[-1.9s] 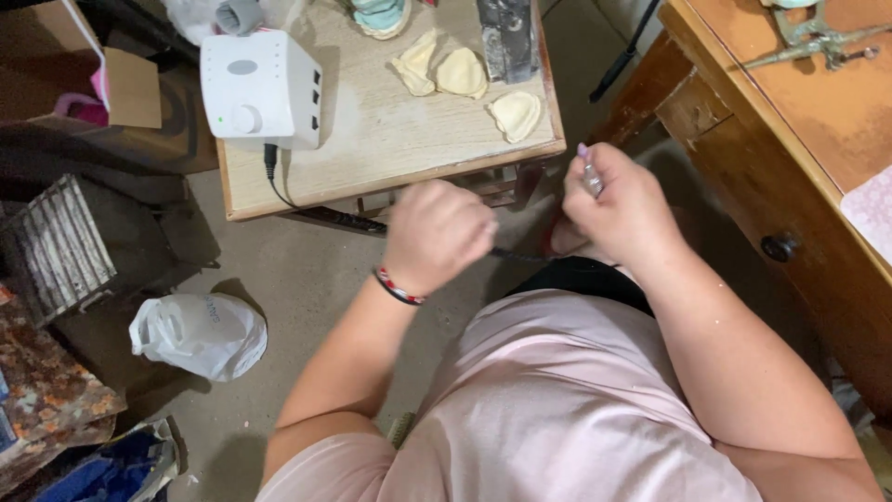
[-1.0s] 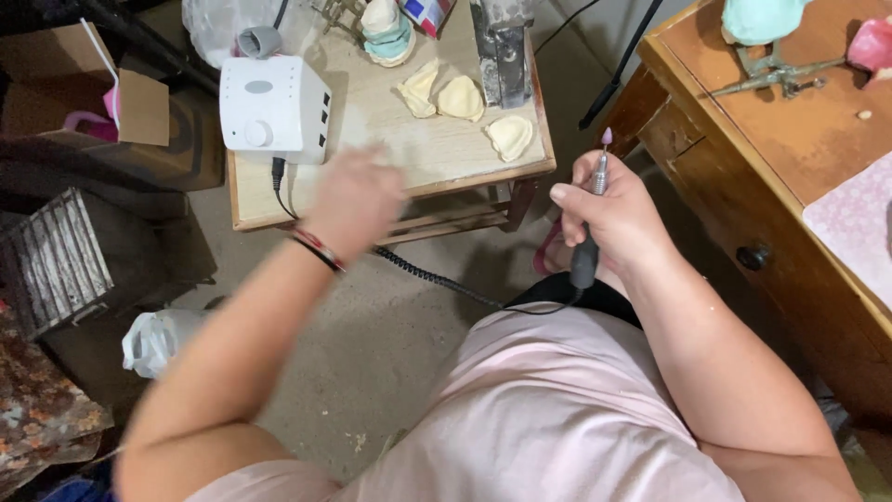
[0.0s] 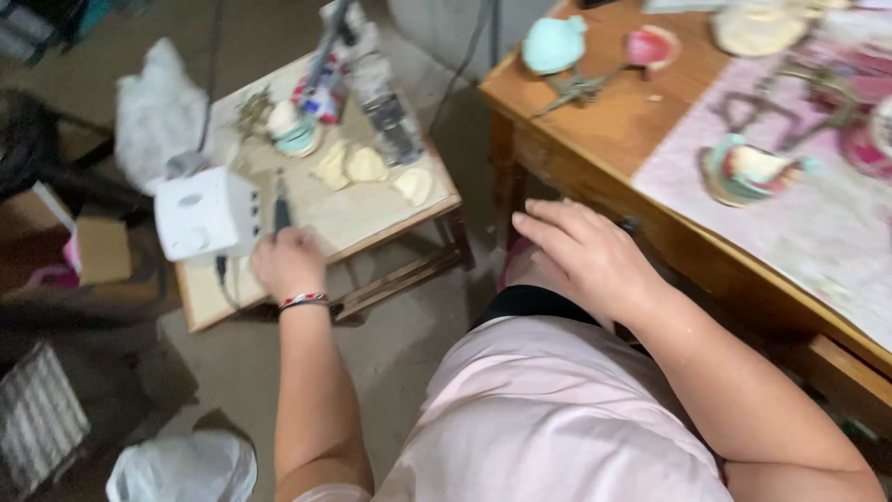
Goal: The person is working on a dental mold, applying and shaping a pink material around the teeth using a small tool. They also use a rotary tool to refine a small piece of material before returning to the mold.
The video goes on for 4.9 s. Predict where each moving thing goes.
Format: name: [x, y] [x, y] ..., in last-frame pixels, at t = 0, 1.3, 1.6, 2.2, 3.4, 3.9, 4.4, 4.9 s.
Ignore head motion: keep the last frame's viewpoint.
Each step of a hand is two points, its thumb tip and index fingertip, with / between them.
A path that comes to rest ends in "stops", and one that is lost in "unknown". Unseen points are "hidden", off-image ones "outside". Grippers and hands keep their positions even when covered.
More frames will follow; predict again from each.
brass articulator with teal dental mold and pink wax: [760, 146] [760, 146] [760, 146] [777, 132] [775, 149] [755, 156] stops
left hand: [305, 235]/[299, 237] [864, 139]/[854, 138] [759, 180]/[761, 134] [758, 190]/[768, 163] [755, 198]/[764, 163] [729, 214]/[744, 180] [733, 208]/[747, 179] [736, 208]/[746, 178]
right hand: [535, 249]/[517, 217] outside outside outside outside outside outside/[887, 231] [891, 230]/[870, 227]

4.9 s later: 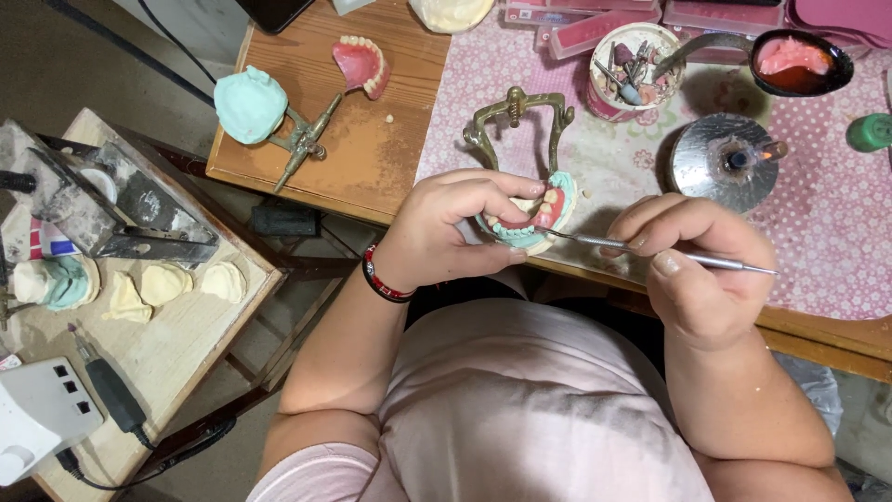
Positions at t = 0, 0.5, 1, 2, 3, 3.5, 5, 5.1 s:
brass articulator with teal dental mold and pink wax: [524, 190] [524, 192] [526, 194] [573, 189] [526, 180] [517, 175] stops
thin metal wax carving tool: [659, 251] [665, 241] [671, 238] [840, 223] [823, 216] stops
left hand: [528, 253]/[520, 227] [527, 252]/[521, 228] [525, 250]/[520, 227] [522, 227]/[521, 193] stops
right hand: [662, 255]/[648, 247] [661, 244]/[642, 237] [667, 240]/[647, 232] [764, 222]/[764, 227] [559, 178]/[552, 174] [554, 178]/[553, 180] [557, 181]/[543, 181] [556, 179]/[545, 182]

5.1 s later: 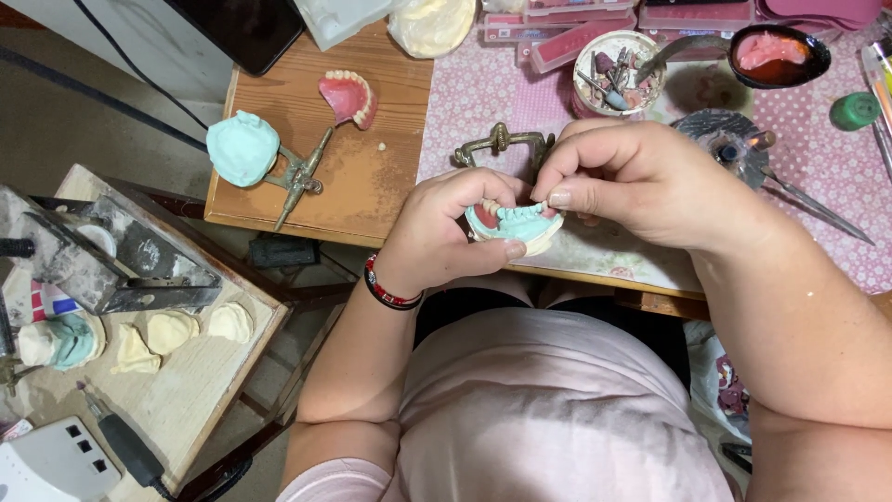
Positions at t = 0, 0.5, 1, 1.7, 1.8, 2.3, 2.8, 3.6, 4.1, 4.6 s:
brass articulator with teal dental mold and pink wax: [510, 206] [511, 207] [510, 207] [508, 205] [508, 206] [510, 205] [509, 206] [512, 208] [520, 244] [552, 245]
left hand: [518, 247]/[511, 210] [519, 248]/[511, 213] [520, 247]/[511, 212] [520, 246]/[509, 209] [521, 247]/[510, 210] [519, 246]/[510, 207] [521, 246]/[508, 211] [516, 259]/[502, 223] [520, 314]/[505, 278] [537, 312]/[528, 281]
right hand: [548, 194]/[538, 198] [544, 197]/[538, 204] [543, 197]/[538, 202] [544, 201]/[544, 204] [545, 202]/[545, 205] [550, 201]/[536, 196] [548, 206]/[542, 201] [605, 160]/[592, 116] [568, 192]/[547, 157] [593, 182]/[577, 137]

